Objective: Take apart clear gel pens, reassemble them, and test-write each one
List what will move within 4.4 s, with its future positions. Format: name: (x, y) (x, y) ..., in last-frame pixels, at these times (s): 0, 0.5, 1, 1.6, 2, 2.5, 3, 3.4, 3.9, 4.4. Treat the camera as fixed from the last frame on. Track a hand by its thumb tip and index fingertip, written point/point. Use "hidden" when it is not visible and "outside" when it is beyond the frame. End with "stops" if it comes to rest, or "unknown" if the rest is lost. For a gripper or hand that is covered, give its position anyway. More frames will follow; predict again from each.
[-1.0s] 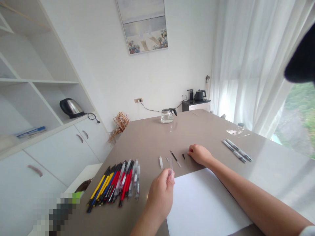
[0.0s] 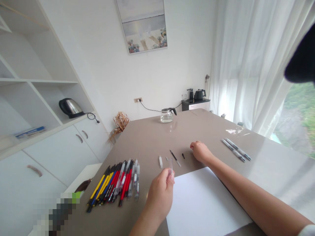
small white click cam: hidden hidden hidden hidden (187, 140) (177, 148) (175, 157) hidden hidden hidden
left hand: (172, 174)/(176, 178) (172, 174)/(176, 178) (172, 174)/(176, 178) (173, 174)/(176, 178) (171, 174)/(174, 173) (171, 173)/(174, 169) (172, 173)/(174, 170) (173, 173)/(177, 172) (167, 169)/(171, 167) (167, 171)/(170, 166)
right hand: (196, 151)/(192, 150) (196, 150)/(192, 149) (194, 151)/(191, 151) (195, 149)/(191, 149) (188, 141)/(188, 142) (181, 152)/(179, 150) (180, 159)/(177, 158) (180, 160)/(175, 158) (184, 148)/(184, 151) (182, 156)/(183, 156)

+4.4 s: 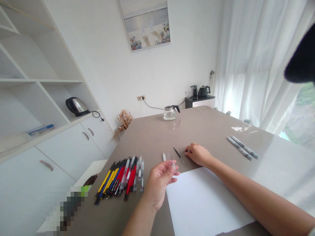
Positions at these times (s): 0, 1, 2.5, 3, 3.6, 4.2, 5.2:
clear gel pen barrel: (173, 164) (169, 163) (176, 169) (177, 170) (176, 169) (172, 166) (165, 162)
left hand: (172, 167)/(174, 162) (169, 164)/(172, 162) (176, 170)/(178, 167) (176, 170)/(180, 170) (174, 169)/(179, 169) (172, 167)/(175, 168) (167, 163)/(168, 163)
right hand: (186, 153)/(187, 153) (189, 152)/(189, 153) (178, 150)/(176, 149) (178, 151)/(175, 152) (176, 152)/(175, 155) (179, 148)/(178, 151) (186, 156)/(183, 157)

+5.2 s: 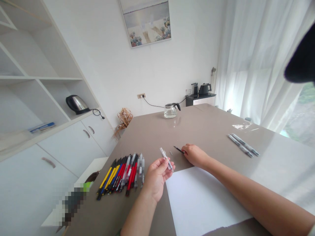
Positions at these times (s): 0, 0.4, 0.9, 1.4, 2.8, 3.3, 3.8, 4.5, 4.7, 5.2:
clear gel pen barrel: (166, 159) (167, 160) (169, 161) (176, 162) (177, 168) (170, 163) (159, 160) (162, 161) (164, 163) (170, 164)
black ink refill: (180, 150) (181, 150) (189, 134) (185, 135) (177, 151) (168, 147) (153, 145) (157, 147) (160, 147) (171, 149)
small metal pen spring: (171, 153) (171, 153) (171, 153) (171, 153) (171, 153) hidden hidden hidden (167, 137) (174, 133)
left hand: (168, 160)/(169, 160) (168, 160)/(170, 159) (171, 162)/(173, 161) (176, 166)/(178, 164) (177, 168)/(180, 166) (171, 162)/(172, 159) (160, 157)/(160, 155) (163, 158)/(164, 157) (164, 159)/(166, 158) (172, 165)/(173, 161)
right hand: (187, 153)/(184, 154) (191, 154)/(187, 156) (188, 142)/(187, 138) (184, 137)/(184, 137) (178, 150)/(177, 154) (179, 154)/(177, 157) (174, 152)/(176, 153) (172, 145)/(172, 148) (171, 137)/(169, 139) (177, 130)/(176, 133)

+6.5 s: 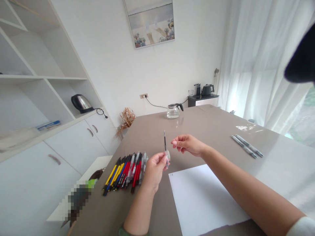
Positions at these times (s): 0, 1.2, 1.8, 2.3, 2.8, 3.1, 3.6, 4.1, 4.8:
clear gel pen barrel: (167, 159) (173, 163) (177, 164) (177, 163) (175, 163) (173, 163) (173, 161) (173, 160) (174, 156)
black ink refill: (165, 142) (172, 146) (179, 147) (178, 147) (177, 147) (175, 148) hidden hidden hidden
small metal pen spring: (164, 133) (172, 136) hidden hidden hidden hidden hidden hidden hidden
frosted pen grip section: (168, 155) (183, 128) (184, 131) (182, 132) (181, 135) (178, 137) (178, 138) (178, 139) (179, 141)
left hand: (168, 157)/(168, 153) (173, 160)/(174, 158) (178, 163)/(179, 160) (179, 163)/(180, 161) (176, 161)/(177, 158) (175, 161)/(176, 158) stops
right hand: (175, 144)/(174, 146) (187, 124)/(187, 124) (188, 125)/(188, 125) (185, 130)/(183, 130) (182, 133)/(182, 133) (179, 137)/(179, 137) (178, 139)/(179, 139) (180, 134)/(175, 137) (180, 136)/(182, 142)

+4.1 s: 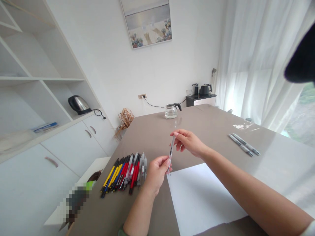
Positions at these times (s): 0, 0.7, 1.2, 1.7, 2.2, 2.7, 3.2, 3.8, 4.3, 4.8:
clear gel pen barrel: (170, 160) (171, 156) (171, 156) (171, 155) (171, 155) (171, 155) (171, 156) (171, 157) (173, 164) (158, 152)
frosted pen grip section: (174, 139) (175, 141) (175, 141) (175, 141) (174, 142) (174, 142) (174, 142) (174, 142) (173, 147) (148, 141)
left hand: (170, 160)/(172, 157) (172, 161)/(171, 157) (172, 161)/(172, 157) (172, 161)/(172, 157) (172, 161)/(172, 157) (172, 161)/(172, 158) (172, 160)/(173, 158) (170, 160)/(173, 160) (175, 165)/(177, 167) (160, 155)/(161, 153)
right hand: (176, 134)/(172, 137) (176, 136)/(178, 142) (176, 135)/(179, 141) (176, 136)/(180, 141) (176, 136)/(177, 140) (175, 136)/(179, 141) (176, 137)/(179, 141) (175, 136)/(174, 141) (172, 140)/(172, 145) (165, 159)/(166, 159)

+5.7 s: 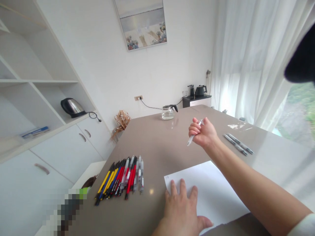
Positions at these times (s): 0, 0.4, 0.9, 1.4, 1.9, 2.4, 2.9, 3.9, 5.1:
clear gel pen barrel: (196, 131) (195, 133) (195, 132) (196, 133) (177, 141) (186, 159) (184, 165) (183, 166) (186, 164)
frosted pen grip section: (190, 141) (188, 142) (188, 142) (188, 141) (165, 146) (172, 168) (172, 171) stops
right hand: (205, 117)/(197, 121) (201, 118)/(198, 122) (209, 117)/(199, 122) (203, 117)/(199, 122) (182, 131)/(175, 139) (175, 164)/(174, 166) (175, 171)/(172, 174) stops

